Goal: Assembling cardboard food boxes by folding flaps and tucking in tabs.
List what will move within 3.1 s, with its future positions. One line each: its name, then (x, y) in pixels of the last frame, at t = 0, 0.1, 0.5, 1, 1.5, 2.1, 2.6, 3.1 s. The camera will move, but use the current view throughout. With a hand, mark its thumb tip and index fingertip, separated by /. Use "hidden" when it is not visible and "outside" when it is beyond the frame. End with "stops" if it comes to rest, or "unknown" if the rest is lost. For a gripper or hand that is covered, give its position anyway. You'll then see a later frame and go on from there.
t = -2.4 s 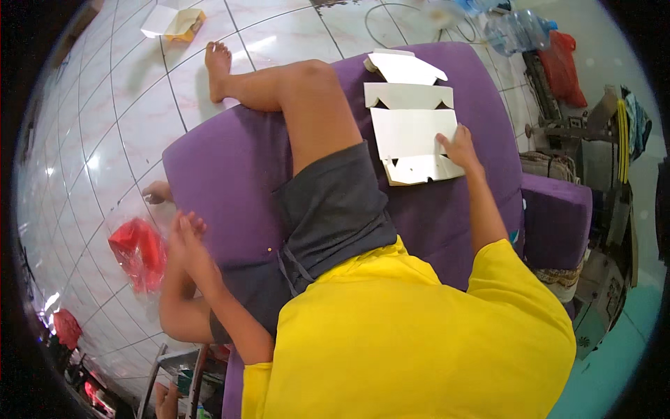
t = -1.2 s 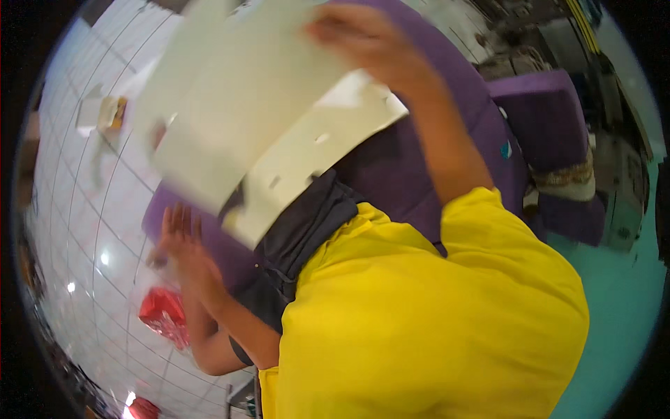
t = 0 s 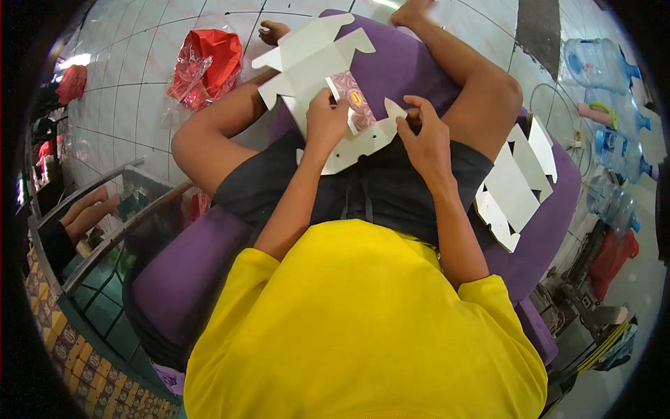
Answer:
white and yellow cardboard food box: (325, 92) (314, 98) (317, 97) (327, 93) (337, 82) (339, 76) (342, 73) (360, 76)
left hand: (348, 98)/(342, 98) (346, 104)/(345, 105) (353, 105)/(360, 108) (364, 114)/(366, 113) (377, 107)/(382, 114) (380, 98)/(386, 105) (383, 100)/(386, 98) (390, 102)/(389, 100)
right hand: (397, 123)/(404, 106) (390, 115)/(394, 105) (371, 131)/(371, 123) (384, 89)/(383, 91) (378, 83)/(384, 80) (378, 90)/(387, 82) (387, 95)/(386, 89) (389, 114)/(385, 107)

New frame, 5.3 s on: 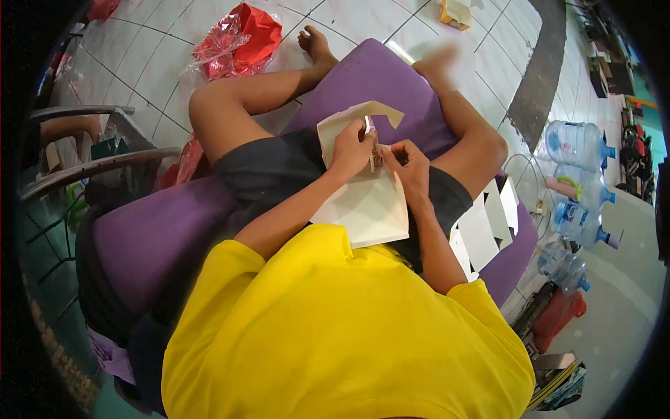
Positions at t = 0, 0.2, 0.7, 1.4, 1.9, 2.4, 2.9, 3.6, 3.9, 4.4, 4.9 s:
white and yellow cardboard food box: (363, 180) (364, 183) (364, 179) (366, 174) (365, 183) (364, 177) (448, 26) (490, 52) (490, 52) (490, 52) hidden
white and yellow cardboard food box: (479, 230) (479, 230) (479, 230) (479, 230) (479, 230) (479, 230) (479, 230) (479, 230) (530, 241) (596, 241) (390, 103)
left hand: (372, 132)/(367, 135) (376, 133)/(372, 136) (377, 146)/(371, 141) (377, 144)/(378, 145) (375, 149)/(374, 148) (324, 130)/(323, 106) (250, 51)/(257, 42) (364, 67)/(363, 64) (353, 83)/(355, 77) (351, 86)/(351, 79) (368, 103)/(369, 109)
right hand: (385, 150)/(389, 153) (381, 150)/(385, 152) (401, 131)/(406, 125) (386, 117)/(387, 115) (386, 147)/(392, 143) (381, 138)/(384, 119) (501, 84)/(509, 89) (474, 250)/(488, 259) (478, 256)/(482, 262) (519, 268)/(516, 269) (456, 145)/(457, 135)

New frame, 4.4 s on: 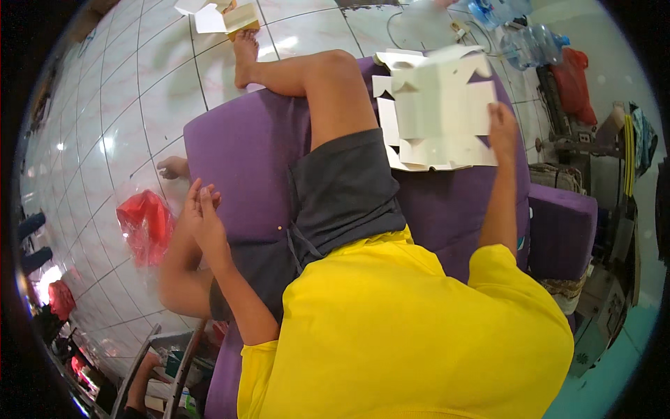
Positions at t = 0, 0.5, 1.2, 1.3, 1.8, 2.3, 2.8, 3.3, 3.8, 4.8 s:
white and yellow cardboard food box: (444, 110) (217, 173) (213, 202) (217, 200) (215, 206) (217, 201) (220, 199) (221, 195) (221, 197) (253, 192)
left hand: (201, 190)/(199, 181) (207, 206)/(224, 191) (253, 164)/(216, 173) (247, 174)/(233, 178) (241, 184)/(241, 184) (260, 180)/(264, 186) (264, 184)/(267, 182) (268, 177)/(270, 174) (274, 177)/(271, 172) (289, 215)/(282, 207)
right hand: (490, 105)/(490, 106) (292, 124)/(288, 112) (299, 177)/(291, 157) (295, 182)/(287, 161) (288, 206)/(279, 193) (282, 190)/(279, 184) (240, 137)/(238, 123) (265, 167)/(265, 155) (266, 167)/(269, 160) (253, 142)/(256, 143)

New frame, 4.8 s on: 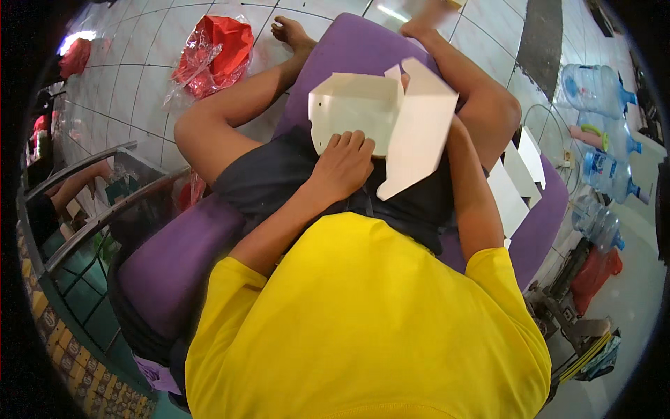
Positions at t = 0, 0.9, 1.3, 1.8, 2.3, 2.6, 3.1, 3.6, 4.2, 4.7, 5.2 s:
white and yellow cardboard food box: (385, 122) (395, 158) (393, 161) (394, 159) (371, 124) (367, 133) (365, 147) (366, 153) (368, 157) (369, 154) (372, 150)
left hand: (370, 163)/(371, 151) (336, 106)/(332, 104) (310, 99)/(304, 102) (358, 114)/(361, 113) (366, 74)/(374, 78) (364, 86)/(373, 93) (367, 101)/(367, 108) (375, 107)/(372, 114) (379, 112)/(374, 119) (382, 117)/(379, 112) (383, 119)/(379, 114)
right hand: (405, 85)/(401, 87) (397, 126)/(386, 116) (398, 131)/(388, 121) (396, 132)/(386, 119) (388, 101)/(384, 89) (384, 123)/(381, 108) (388, 117)/(390, 119) (390, 125)/(394, 126) (393, 118)/(396, 121) (398, 106)/(391, 114) (383, 84)/(387, 82)

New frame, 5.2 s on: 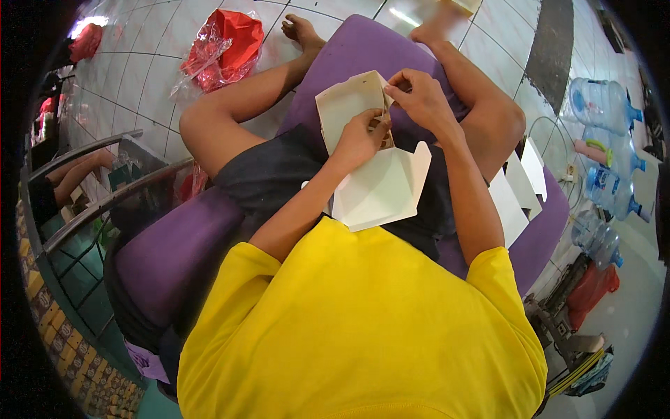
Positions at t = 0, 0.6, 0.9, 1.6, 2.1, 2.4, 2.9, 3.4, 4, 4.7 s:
white and yellow cardboard food box: (374, 153) (377, 157) (378, 160) (376, 156) (389, 25) (497, 25) stops
white and yellow cardboard food box: (514, 199) (514, 199) (514, 199) (514, 199) (514, 199) (514, 199) (514, 199) (550, 226) (559, 231) (436, 80)
left hand: (387, 123)/(383, 118) (382, 126)/(379, 116) (384, 128)/(379, 116) (383, 139)/(383, 125) (240, 80)/(247, 68) (267, 86)/(276, 77) (329, 64)/(339, 56) (345, 90)/(354, 81) (350, 91)/(359, 83) (389, 115)/(385, 102)
right hand: (388, 89)/(393, 87) (396, 103)/(403, 101) (398, 112)/(406, 112) (390, 111)/(401, 96) (457, 30)/(462, 23) (543, 148)/(552, 153) (502, 220)/(517, 230) (506, 220)/(524, 231) (518, 228)/(521, 229) (475, 143)/(476, 123)

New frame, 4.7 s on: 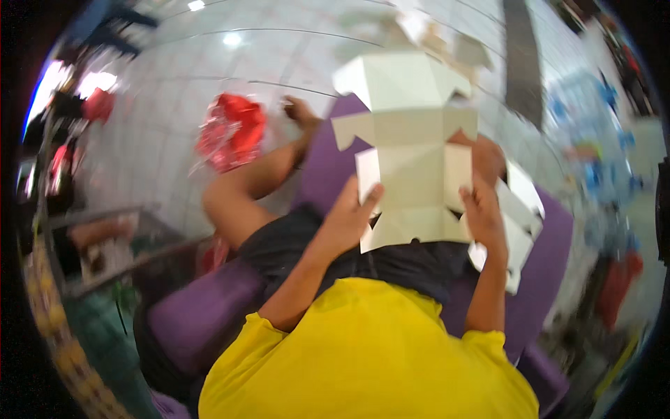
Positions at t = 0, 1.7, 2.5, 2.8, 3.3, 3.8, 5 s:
white and yellow cardboard food box: (410, 152) (333, 173) (343, 172) (335, 173) (330, 182) (330, 171) (335, 168)
left hand: (381, 187)/(377, 174) (376, 182)/(372, 178) (388, 189)/(384, 184) (383, 188)/(376, 181) (367, 178)/(368, 174) (379, 184)/(374, 182) (379, 196)/(374, 197)
right hand: (461, 193)/(459, 174) (387, 204)/(390, 198) (389, 205)/(391, 202) (401, 196)/(401, 183) (390, 218)/(394, 184) (389, 205)/(386, 194) (394, 180)/(392, 177)

